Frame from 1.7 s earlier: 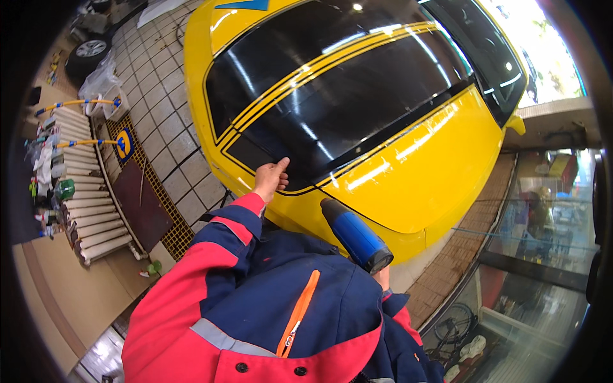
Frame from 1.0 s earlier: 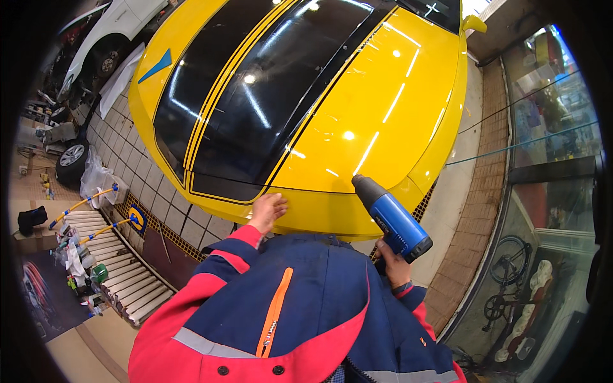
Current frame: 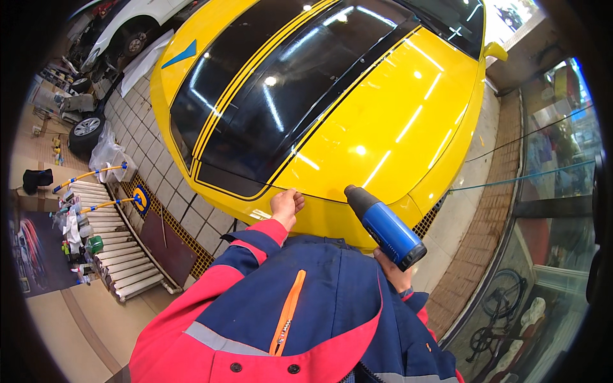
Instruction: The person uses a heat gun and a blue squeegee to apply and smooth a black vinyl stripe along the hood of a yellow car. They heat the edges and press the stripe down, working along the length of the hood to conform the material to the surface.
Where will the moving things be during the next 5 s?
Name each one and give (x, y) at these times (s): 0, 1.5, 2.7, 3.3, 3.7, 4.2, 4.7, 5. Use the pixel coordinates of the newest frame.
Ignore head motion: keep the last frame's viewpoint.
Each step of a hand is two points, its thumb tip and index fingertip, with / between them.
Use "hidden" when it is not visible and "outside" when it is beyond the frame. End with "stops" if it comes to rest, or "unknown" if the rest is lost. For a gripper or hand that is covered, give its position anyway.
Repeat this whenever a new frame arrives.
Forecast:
blue heat gun: (388, 230) (372, 229) (365, 227) (339, 233) (333, 238) (341, 236) (369, 250) (380, 249)
black vinyl stripe with clear film: (331, 99) (344, 87) (341, 87) (333, 91) (330, 92) (332, 97) (333, 96) (329, 100)
left hand: (292, 189)/(295, 191) (291, 172)/(285, 173) (280, 167)/(274, 170) (275, 173)/(276, 171) (258, 181)/(260, 180) (278, 184)/(270, 174) (278, 183)/(277, 183) (289, 204)/(287, 205)
right hand: (375, 251)/(381, 247) (355, 251)/(364, 242) (349, 247)/(360, 239) (330, 254)/(342, 238) (322, 259)/(338, 241) (330, 258)/(345, 241) (356, 271)/(362, 266) (365, 268)/(369, 267)

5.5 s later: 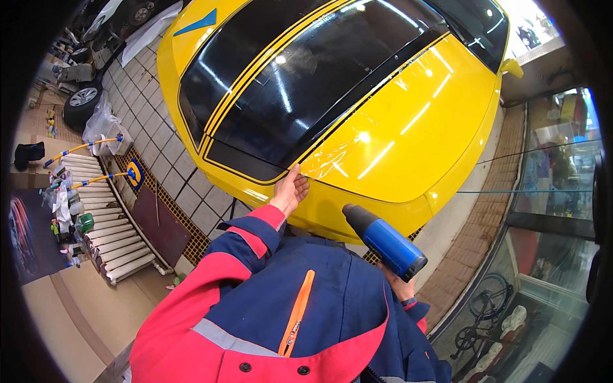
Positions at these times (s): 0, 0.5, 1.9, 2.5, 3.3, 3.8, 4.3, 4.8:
blue heat gun: (387, 244) (391, 244) (391, 232) (381, 227) (382, 218) (384, 216) (380, 214) (398, 210)
black vinyl stripe with clear film: (357, 95) (357, 96) (355, 96) (356, 96) (356, 94) (357, 90) (360, 84) (370, 79)
left hand: (298, 166)/(301, 175) (302, 173)/(302, 175) (296, 165)/(296, 177) (286, 170)/(290, 171) (289, 167)/(296, 168) (287, 165)/(291, 168) (284, 168)/(288, 167) (299, 169)/(285, 175)
right hand: (378, 265)/(386, 255) (381, 266)/(390, 255) (380, 255)/(384, 249) (371, 252)/(379, 240) (374, 243)/(382, 231) (376, 242)/(386, 228) (375, 237)/(389, 211) (390, 232)/(397, 218)

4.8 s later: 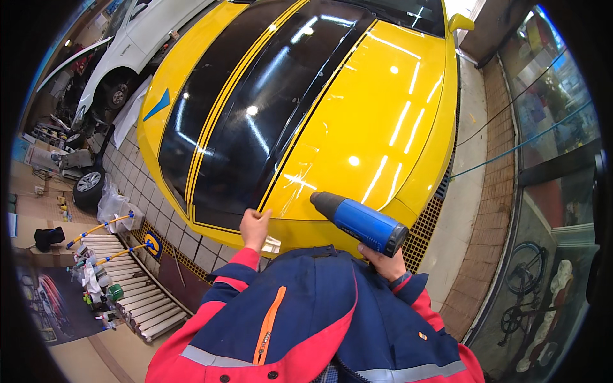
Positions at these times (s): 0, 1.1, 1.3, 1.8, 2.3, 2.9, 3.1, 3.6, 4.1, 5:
blue heat gun: (363, 224) (365, 244) (375, 245) (372, 242) (371, 240) (369, 241) (368, 241) (367, 241) (366, 240) (363, 238)
black vinyl stripe with clear film: (306, 105) (327, 76) (330, 77) (324, 81) (319, 84) (320, 87) (319, 88) (316, 91) stops
left hand: (270, 211)/(260, 220) (298, 192)/(290, 182) (293, 187)/(289, 184) (287, 185)/(284, 187) (291, 181)/(284, 180) (283, 172)/(278, 174) (279, 173)/(273, 175) (273, 172)/(268, 175) stops
right hand: (358, 248)/(366, 232) (354, 268)/(365, 256) (361, 267)/(370, 261) (359, 265)/(369, 258) (358, 262)/(368, 255) (358, 262)/(367, 254) (359, 261)/(367, 254) (356, 262)/(366, 254) (356, 261)/(366, 252) (354, 258)/(366, 248)

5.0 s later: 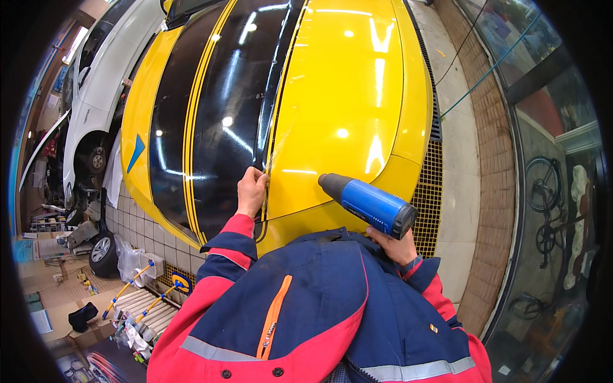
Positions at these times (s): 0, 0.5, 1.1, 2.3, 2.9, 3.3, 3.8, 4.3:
blue heat gun: (371, 205) (372, 205) (378, 204) (338, 198) (329, 226) (321, 229) (346, 258) (297, 279)
black vinyl stripe with clear film: (275, 81) (278, 78) (279, 96) stops
left hand: (263, 175)/(262, 179) (292, 197)/(285, 195) (318, 195)/(298, 170) (293, 189)/(278, 168) (237, 197)/(216, 182) (251, 227)/(227, 213) (286, 287)/(280, 282) (264, 272)/(261, 275)
right hand: (369, 229)/(377, 214) (369, 229)/(376, 215) (375, 230)/(379, 224) (339, 225)/(343, 228) (324, 256)/(329, 251) (318, 258)/(320, 258) (338, 280)/(340, 273) (293, 300)/(297, 293)

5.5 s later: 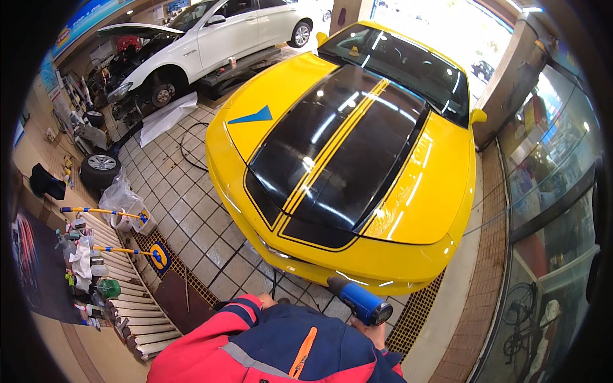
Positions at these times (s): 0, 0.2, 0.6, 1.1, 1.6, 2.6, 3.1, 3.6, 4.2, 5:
blue heat gun: (361, 301) (372, 304) (370, 305) (360, 305) (358, 306) (341, 306) (313, 301) (316, 299) (315, 299) (342, 266)
left hand: (280, 306)/(270, 305) (279, 304)/(269, 304) (278, 305)/(270, 304) (274, 309)/(265, 308) (272, 313)/(267, 311) (270, 307)/(264, 309) (263, 273)/(259, 270) (267, 285)/(262, 284) (262, 312)/(261, 311) (340, 301)/(340, 286)
right hand: (352, 317)/(358, 312) (361, 319)/(365, 317) (360, 320)/(365, 318) (353, 321)/(357, 320) (351, 322)/(354, 321) (334, 323)/(342, 314) (309, 321)/(317, 308) (311, 319)/(318, 307) (306, 316)/(323, 303) (325, 314)/(333, 311)

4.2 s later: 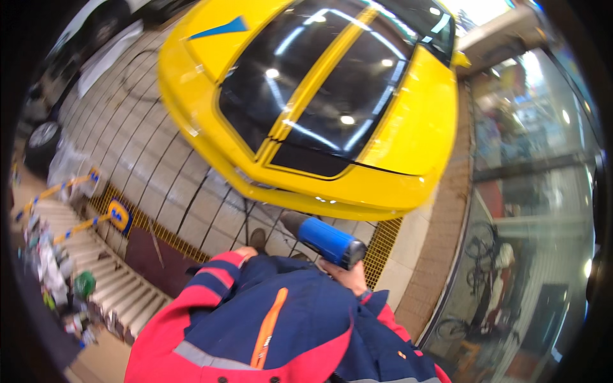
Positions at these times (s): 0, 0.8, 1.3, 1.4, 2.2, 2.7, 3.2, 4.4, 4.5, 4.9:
blue heat gun: (326, 240) (353, 202) (371, 225) (366, 224) (362, 227) (367, 226) (376, 231) (386, 259) (386, 259) (354, 271)
left hand: (259, 259)/(255, 258) (355, 241)/(348, 222) (365, 244)/(364, 243) (362, 246)/(358, 244) (351, 261)/(350, 239) (352, 258)/(349, 240) (360, 261)/(357, 245) (370, 291)/(368, 270) (370, 290)/(368, 271) (344, 287)/(334, 274)
right hand: (322, 262)/(334, 244) (353, 262)/(363, 258) (350, 276)/(353, 273) (359, 281)/(360, 276) (439, 354)/(438, 352) (432, 371)/(427, 355) outside (407, 362)/(405, 359) (411, 357)/(407, 353) (446, 357)/(444, 354)

